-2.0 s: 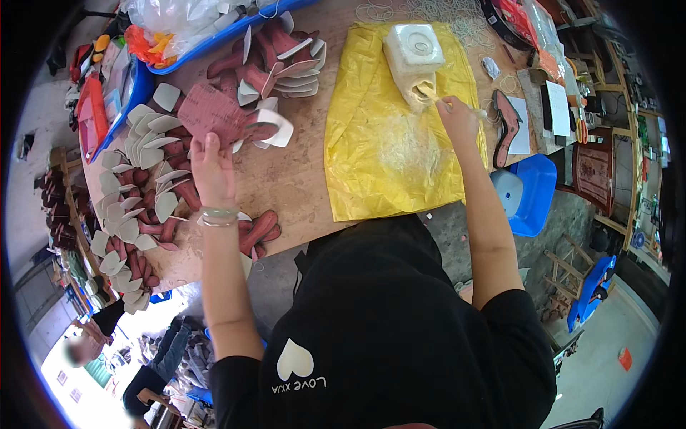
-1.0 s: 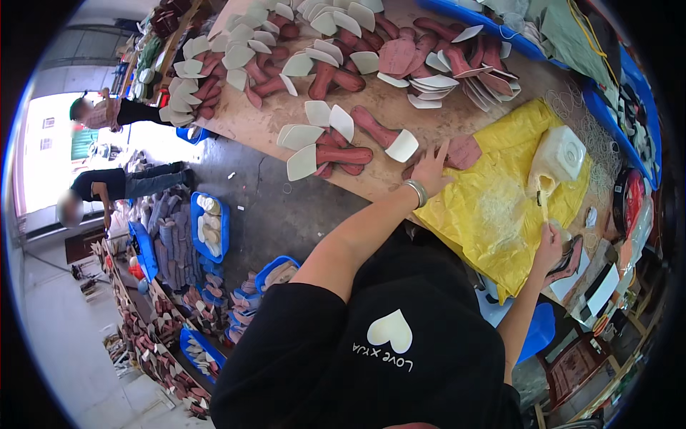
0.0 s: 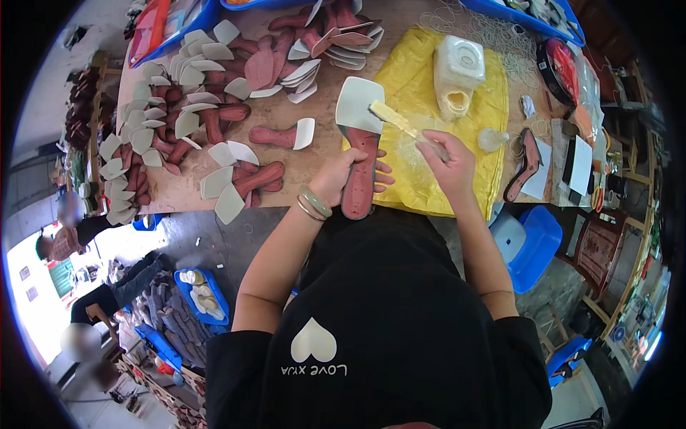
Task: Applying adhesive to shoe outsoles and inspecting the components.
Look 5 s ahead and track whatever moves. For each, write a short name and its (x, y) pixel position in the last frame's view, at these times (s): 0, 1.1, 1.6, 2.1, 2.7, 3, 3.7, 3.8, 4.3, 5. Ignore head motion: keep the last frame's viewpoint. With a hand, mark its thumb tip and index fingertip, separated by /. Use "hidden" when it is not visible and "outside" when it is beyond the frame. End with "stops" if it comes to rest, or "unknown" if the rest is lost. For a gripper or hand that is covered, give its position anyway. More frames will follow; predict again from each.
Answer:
yellow glue brush: (407, 129) (452, 104) (413, 143) (420, 121) (449, 148) (420, 153) (431, 152) (440, 153) (467, 108) (448, 116)
red insole with white toe pad: (360, 145) (361, 122) (352, 121) (377, 154) (331, 147) (251, 184) (243, 174) stops
red insole with white toe pad: (283, 136) (283, 136) (283, 136) (283, 136) (283, 136) (283, 136) (287, 138) (289, 138) (366, 120) (392, 144)
left hand: (365, 151)/(384, 153) (356, 150)/(349, 142) (346, 150)/(324, 131) (350, 168)/(344, 137) (325, 176)/(306, 155) (263, 185)/(265, 184) (282, 143)/(281, 131) (279, 141)/(279, 131) (340, 122)/(337, 111) (389, 163)/(394, 163)
right hand: (423, 145)/(427, 135) (463, 121)/(469, 117) (425, 158)/(432, 149) (442, 123)/(444, 116) (463, 149)/(466, 144) (437, 157)/(438, 153) (450, 158)/(452, 153) (456, 159)/(460, 156) (475, 116)/(479, 120) (457, 133)/(462, 131)

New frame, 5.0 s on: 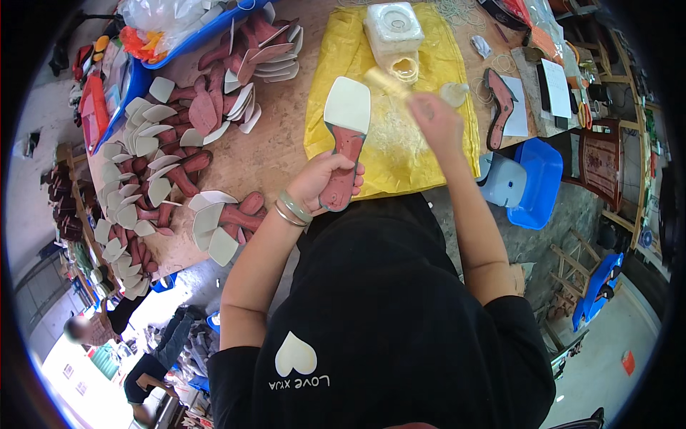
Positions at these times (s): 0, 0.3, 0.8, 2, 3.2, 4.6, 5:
yellow glue brush: (397, 90) (375, 105) (405, 80) (420, 83) (323, 123) (400, 124) (423, 139)
red insole with white toe pad: (345, 145) (340, 151) (312, 125) (312, 125) (324, 161) (232, 220) (232, 220)
left hand: (351, 162)/(357, 159) (344, 168)/(353, 162) (320, 159)/(316, 148) (311, 156)/(287, 139) (306, 185)/(284, 151) (190, 136)/(189, 122) (195, 104)/(209, 85)
right hand: (411, 105)/(416, 100) (387, 116)/(390, 108) (418, 90)/(425, 88) (424, 101)/(434, 101) (346, 117)/(347, 105) (419, 131)/(419, 124) (440, 151)/(442, 145)

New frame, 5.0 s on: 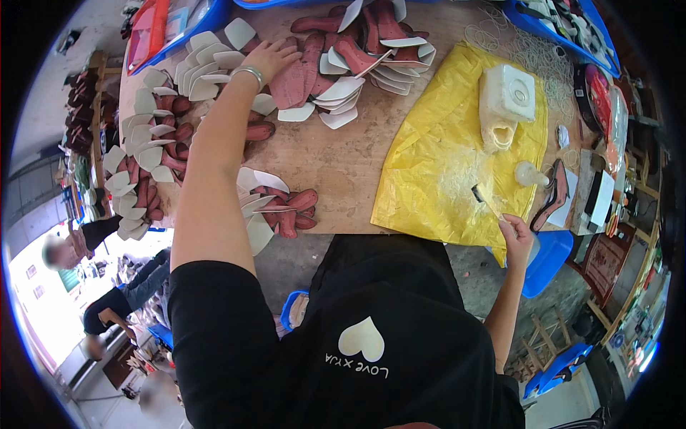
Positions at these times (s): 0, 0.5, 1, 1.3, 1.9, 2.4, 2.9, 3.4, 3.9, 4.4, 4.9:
yellow glue brush: (490, 205) (489, 197) (503, 172) (518, 162) (513, 148) (505, 161) (445, 187) (461, 156) (453, 199) (467, 178) (483, 197)
red insole with white toe pad: (288, 77) (326, 54) (387, 154) (385, 190) (411, 193) (427, 189) (424, 194) (409, 189) (397, 159) (421, 202) (391, 191)
left hand: (276, 65)/(299, 52) (301, 71)/(304, 45) (384, 154)/(406, 153) (394, 202)/(406, 198) (416, 217)/(420, 209) (432, 209)/(433, 205) (426, 211)/(431, 213) (404, 198)/(410, 202) (388, 192)/(362, 172) (392, 214)/(384, 185) (376, 216)/(356, 197)
right hand: (501, 223)/(503, 217) (500, 217)/(503, 211) (514, 195)/(515, 189) (526, 180)/(530, 176) (522, 158)/(524, 157) (512, 176)/(515, 176) (467, 194)/(470, 184) (468, 179)/(472, 170) (470, 213)/(475, 203) (484, 187)/(487, 175) (499, 200)/(502, 193)

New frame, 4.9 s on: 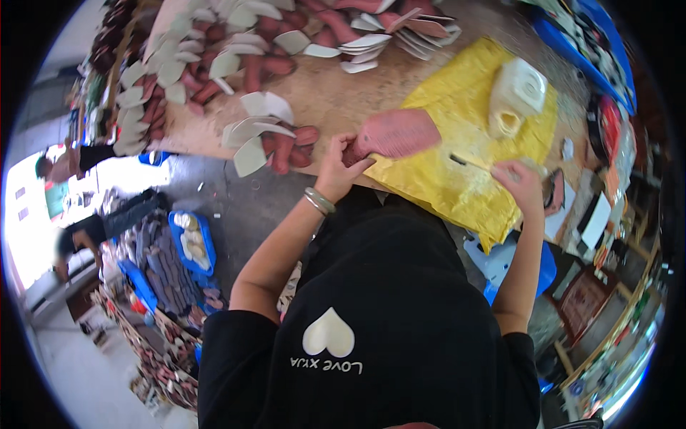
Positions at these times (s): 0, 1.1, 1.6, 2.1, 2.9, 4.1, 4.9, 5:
yellow glue brush: (479, 165) (473, 153) (472, 148) (473, 147) (481, 165) (499, 147) (456, 154) (489, 123)
red insole with white toe pad: (389, 136) (286, 151) (286, 139) stops
red insole with white toe pad: (343, 30) (343, 30) (343, 30) (343, 30) (350, 42) (437, 137) (437, 154) (438, 157)
left hand: (370, 160)/(354, 137) (305, 151)/(301, 156) (307, 140)/(306, 147) (331, 71)/(327, 65) (331, 45)/(337, 30) (438, 159)/(443, 150) (432, 166)/(440, 172) (433, 167)/(440, 173)
right hand: (494, 171)/(498, 167) (490, 166)/(491, 160) (489, 163)/(489, 156) (487, 162)/(489, 156) (492, 183)/(495, 179) (504, 169)/(507, 165) (483, 157)/(486, 150) (494, 142)/(498, 139)

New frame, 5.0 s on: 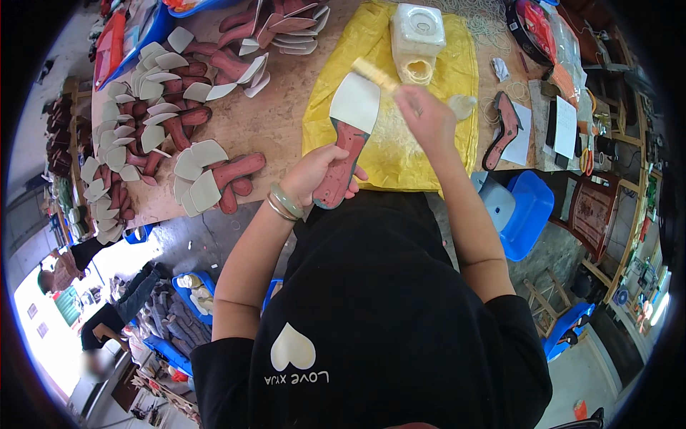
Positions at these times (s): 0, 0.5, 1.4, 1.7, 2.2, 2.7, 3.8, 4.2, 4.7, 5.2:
yellow glue brush: (386, 83) (412, 114) (367, 116) (387, 106) (350, 145) (392, 117) (414, 118) (401, 109) (371, 115) (431, 75)
red insole with white toe pad: (347, 139) (328, 113) (351, 151) (331, 142) (310, 124) (267, 145) stops
red insole with white toe pad: (233, 68) (233, 68) (233, 68) (233, 68) (233, 68) (233, 68) (234, 73) (208, 68) (300, 134) (323, 139)
left hand: (344, 151)/(359, 152) (319, 143)/(295, 116) (323, 165)/(311, 126) (312, 164)/(290, 131) (311, 154)/(285, 145) (271, 156)/(271, 158) (225, 69)/(235, 56) (195, 87)/(190, 77) (307, 155)/(324, 150) (331, 159)/(342, 155)
right hand: (399, 99)/(403, 94) (427, 132)/(431, 127) (391, 112)/(392, 104) (408, 111)/(410, 103) (372, 153)/(376, 143) (404, 131)/(410, 124) (426, 136)/(431, 130) (416, 126)/(421, 119) (390, 133)/(395, 122) (438, 85)/(445, 88)

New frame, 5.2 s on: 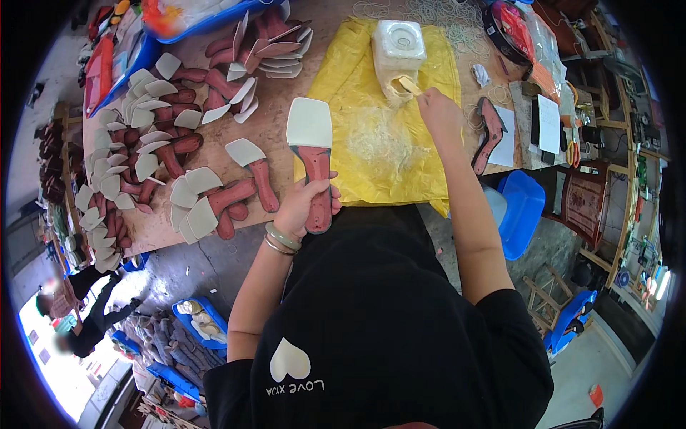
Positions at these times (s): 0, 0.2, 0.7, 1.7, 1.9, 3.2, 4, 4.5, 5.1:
yellow glue brush: (414, 88) (408, 87) (366, 146) (416, 98) (414, 93) (345, 131) (370, 155) (379, 146) (393, 151)
red insole with white toe pad: (314, 161) (320, 158) (337, 155) (306, 142) (318, 143) (336, 164) (256, 183) stops
left hand: (324, 180)/(333, 175) (331, 177)/(339, 172) (344, 172)/(354, 172) (312, 172)/(308, 166) (312, 173)/(292, 155) (311, 182)/(303, 153) (265, 182)/(271, 182) (248, 151)/(246, 154) (215, 95)/(226, 79)
right hand: (421, 97)/(428, 100) (417, 96)/(424, 99) (388, 149)/(391, 142) (425, 108)/(430, 110) (423, 100)/(428, 102) (370, 128)/(371, 117) (386, 162)/(387, 155) (394, 155)/(394, 147) (408, 161)/(410, 153)

